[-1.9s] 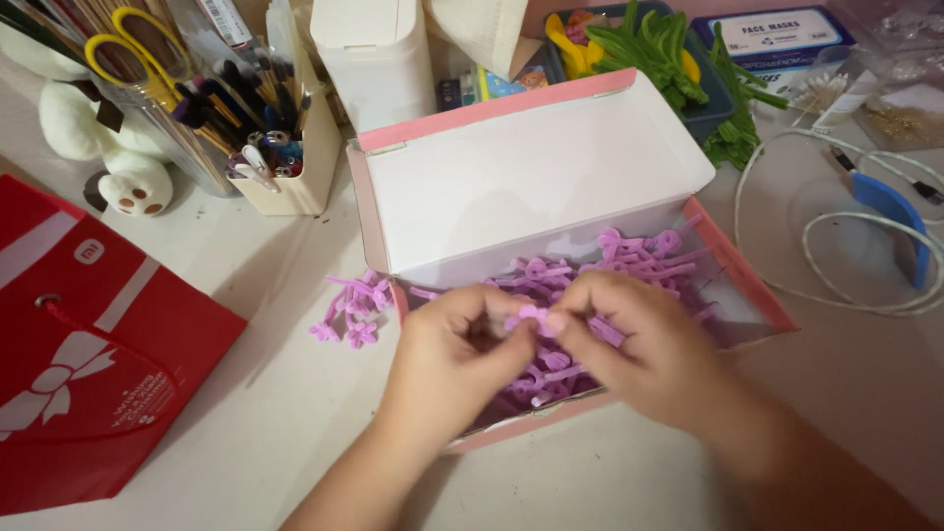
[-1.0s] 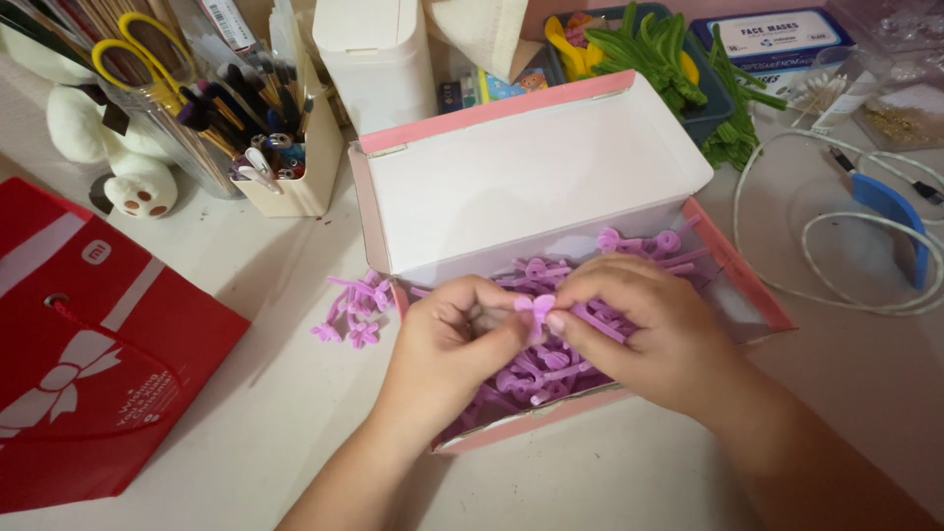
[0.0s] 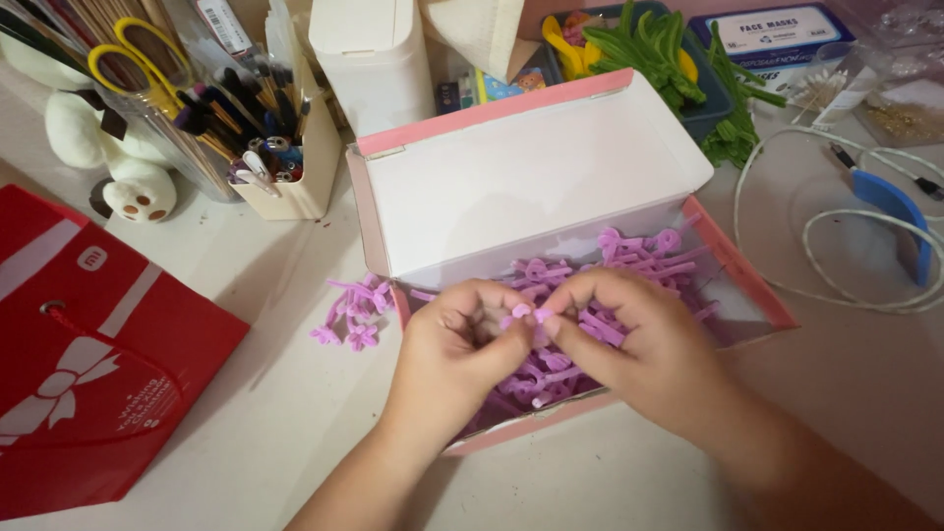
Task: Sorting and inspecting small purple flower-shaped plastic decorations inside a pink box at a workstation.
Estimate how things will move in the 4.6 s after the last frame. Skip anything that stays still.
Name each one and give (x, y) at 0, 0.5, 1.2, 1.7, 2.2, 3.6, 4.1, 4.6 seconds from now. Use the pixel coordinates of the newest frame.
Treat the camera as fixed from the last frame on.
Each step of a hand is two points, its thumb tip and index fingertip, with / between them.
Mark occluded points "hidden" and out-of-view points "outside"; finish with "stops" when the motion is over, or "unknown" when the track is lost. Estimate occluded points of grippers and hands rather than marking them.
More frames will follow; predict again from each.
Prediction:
purple flower with stem: (528, 316) (528, 320) (530, 318) (541, 342) (533, 332) (536, 322) (527, 338) (527, 313)
left hand: (531, 322)/(528, 317) (529, 325)/(534, 319) (513, 320)/(543, 305) (535, 358)/(546, 349) (540, 348)/(534, 344) (536, 333)/(542, 317) (536, 346)/(537, 335) (491, 307)/(523, 309)
right hand: (552, 324)/(546, 318) (544, 324)/(550, 332) (553, 326)/(544, 310) (561, 346)/(572, 353) (554, 338)/(575, 349) (556, 320)/(569, 324) (544, 335)/(561, 340) (552, 325)/(557, 324)

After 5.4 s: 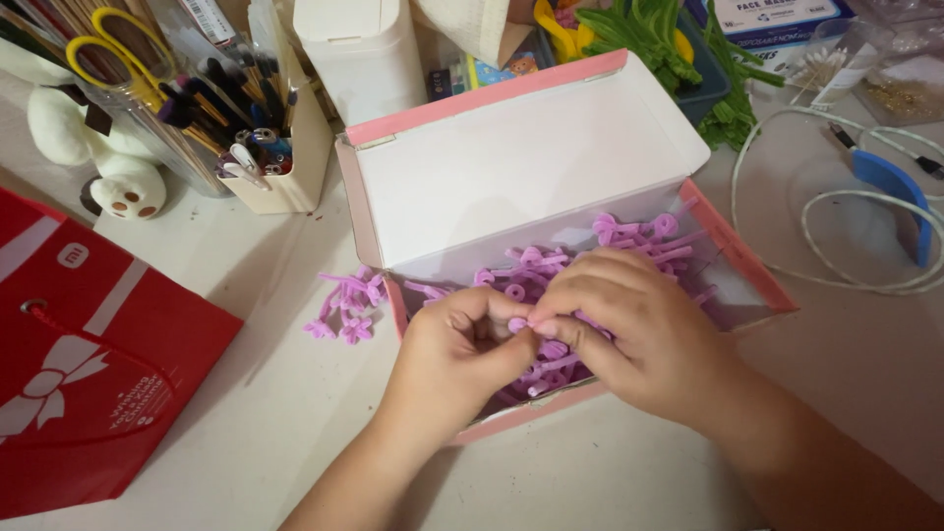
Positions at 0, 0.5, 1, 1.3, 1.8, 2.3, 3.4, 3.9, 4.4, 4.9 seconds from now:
purple flower with stem: (521, 324) (525, 314) (531, 303) (524, 309) (518, 317) (522, 305) (516, 308) (505, 315) (525, 283) (524, 290)
left hand: (534, 333)/(538, 335) (534, 330)/(536, 323) (513, 305)/(521, 300) (529, 317)/(526, 310) (530, 330)/(527, 325) (498, 288)/(514, 293) (514, 316)/(523, 300) (505, 313)/(507, 306) (505, 298)/(515, 284) (528, 322)/(520, 282)
right hand: (544, 322)/(537, 326) (548, 313)/(559, 317) (548, 313)/(549, 310) (543, 314)/(541, 311) (544, 318)/(548, 320) (543, 306)/(546, 301) (553, 310)/(524, 269) (534, 327)/(536, 318) (567, 295)/(554, 287) (550, 304)/(554, 293)

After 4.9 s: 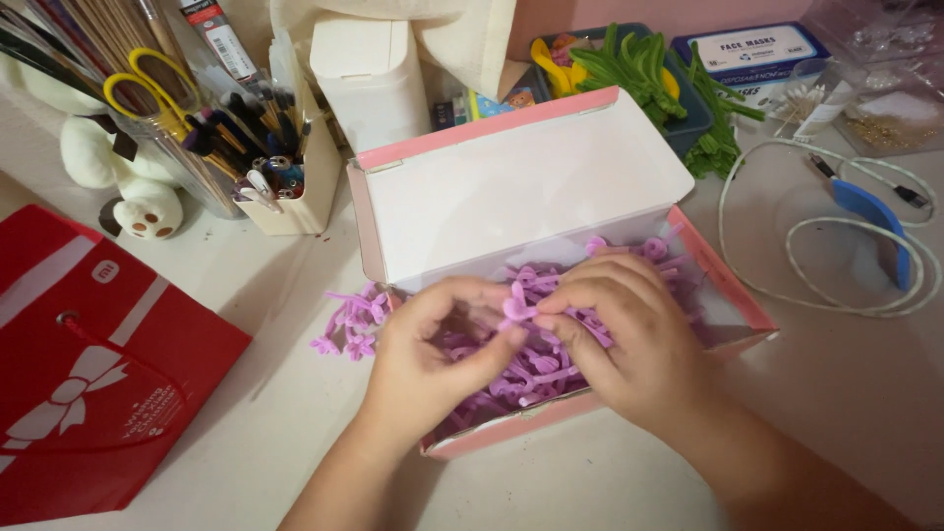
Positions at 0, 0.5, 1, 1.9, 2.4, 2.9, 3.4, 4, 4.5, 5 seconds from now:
purple flower with stem: (518, 307) (487, 320) (262, 263) (321, 324) (326, 320) hidden hidden hidden hidden hidden
purple flower with stem: hidden hidden hidden (553, 332) (567, 325) (535, 294) (526, 293) (509, 291) (373, 292) hidden
left hand: (521, 337)/(514, 300) (503, 336)/(494, 310) (280, 257)/(279, 250) (281, 327)/(338, 312) (250, 244)/(276, 224) (491, 318)/(505, 297) (503, 332)/(509, 273) (525, 336)/(507, 261) (365, 289)/(382, 279) (394, 253)/(413, 242)
right hand: (542, 320)/(545, 311) (523, 337)/(527, 342) (546, 311)/(543, 308) (569, 337)/(556, 321) (567, 336)/(559, 323) (557, 294)/(545, 283) (564, 285)/(553, 261) (536, 307)/(524, 287) (562, 282)/(550, 269) (557, 296)/(555, 287)

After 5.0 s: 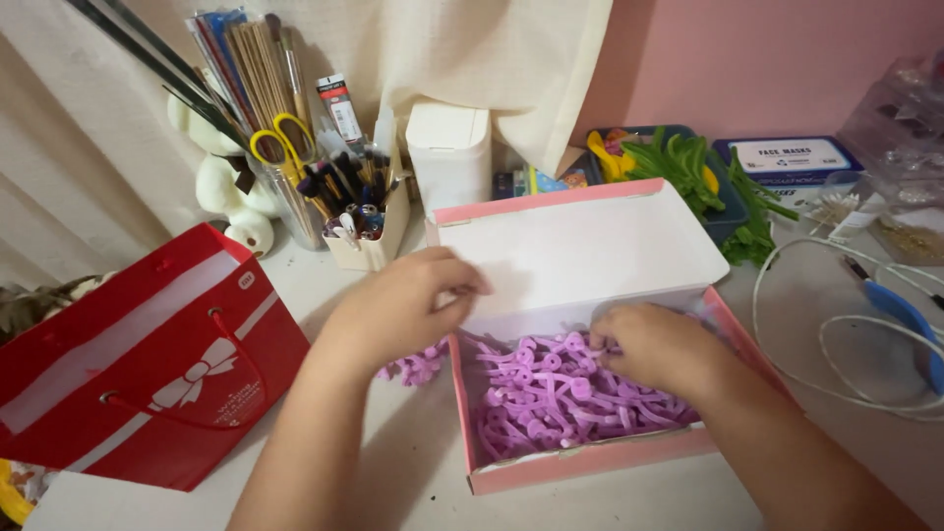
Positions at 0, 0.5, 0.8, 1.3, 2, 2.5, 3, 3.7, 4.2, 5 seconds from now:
purple flower with stem: (608, 348) (598, 311) (618, 309) (599, 303) (595, 287) (606, 306) (600, 290) (618, 286) (621, 299) (611, 295)
left hand: (470, 300)/(484, 293) (564, 341)/(580, 279) (611, 320)/(622, 275) (622, 326)/(620, 285) (609, 305)/(608, 278) (612, 326)/(612, 298) (610, 303)/(617, 282) (621, 303)/(626, 283) (618, 313)/(629, 293) (613, 314)/(623, 290)
right hand: (599, 359)/(597, 351) (607, 313)/(587, 314) (625, 277)/(610, 273) (611, 303)/(593, 268) (614, 307)/(615, 300) (622, 324)/(618, 310) (622, 312)/(618, 304) (630, 307)/(628, 289) (640, 317)/(637, 309) (627, 309)/(628, 299)

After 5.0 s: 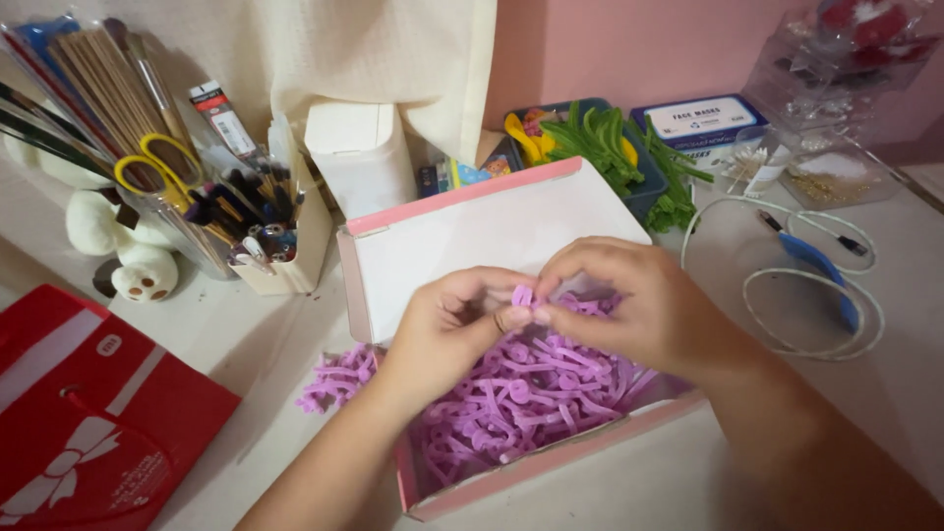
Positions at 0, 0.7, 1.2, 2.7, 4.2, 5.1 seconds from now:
purple flower with stem: (524, 298) (529, 304) (522, 309) (512, 273) (510, 278) (512, 295)
left hand: (530, 316)/(538, 288) (529, 315)/(538, 289) (530, 325)/(524, 299) (503, 287)/(506, 254) (505, 286)/(522, 286) (511, 296)/(519, 287)
right hand: (539, 312)/(539, 302) (544, 314)/(543, 313) (546, 320)/(540, 312) (554, 282)/(532, 270) (534, 287)/(527, 285) (537, 299)/(529, 287)

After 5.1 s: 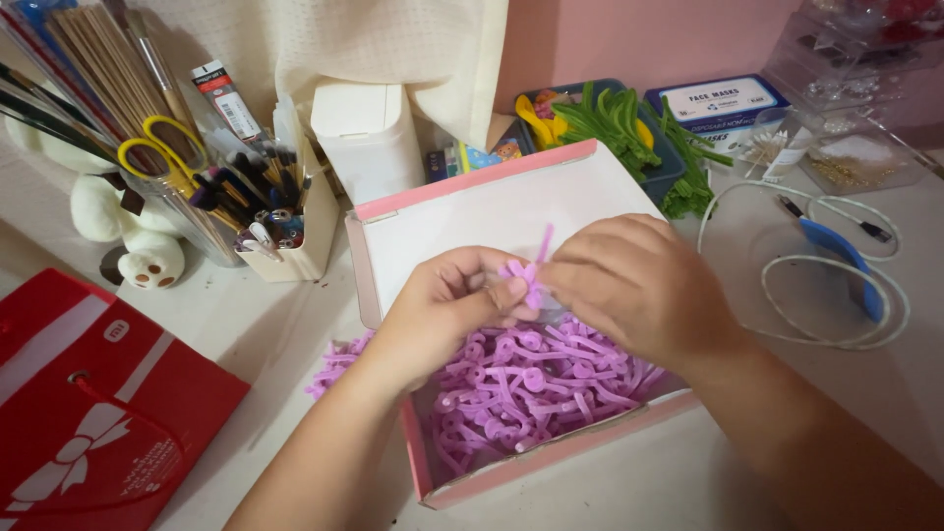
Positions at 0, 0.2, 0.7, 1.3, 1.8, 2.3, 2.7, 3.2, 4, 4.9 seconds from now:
purple flower with stem: (527, 280) (525, 284) (534, 287) (528, 288) (539, 292) (528, 300) (531, 289) (519, 294) (527, 302) (517, 271)
left hand: (525, 282)/(533, 273) (525, 281)/(531, 280) (548, 313)/(551, 290) (517, 299)/(530, 285) (531, 311)/(537, 284) (516, 305)/(530, 287) (523, 312)/(533, 292) (511, 309)/(526, 292) (519, 318)/(533, 300) (510, 277)/(513, 257)
right hand: (553, 285)/(545, 272) (540, 294)/(542, 283) (552, 304)/(544, 309) (540, 302)/(538, 294) (546, 300)/(548, 313) (546, 296)/(533, 286) (543, 298)/(551, 294) (540, 315)/(533, 296) (542, 306)/(539, 291) (539, 288)/(533, 273)

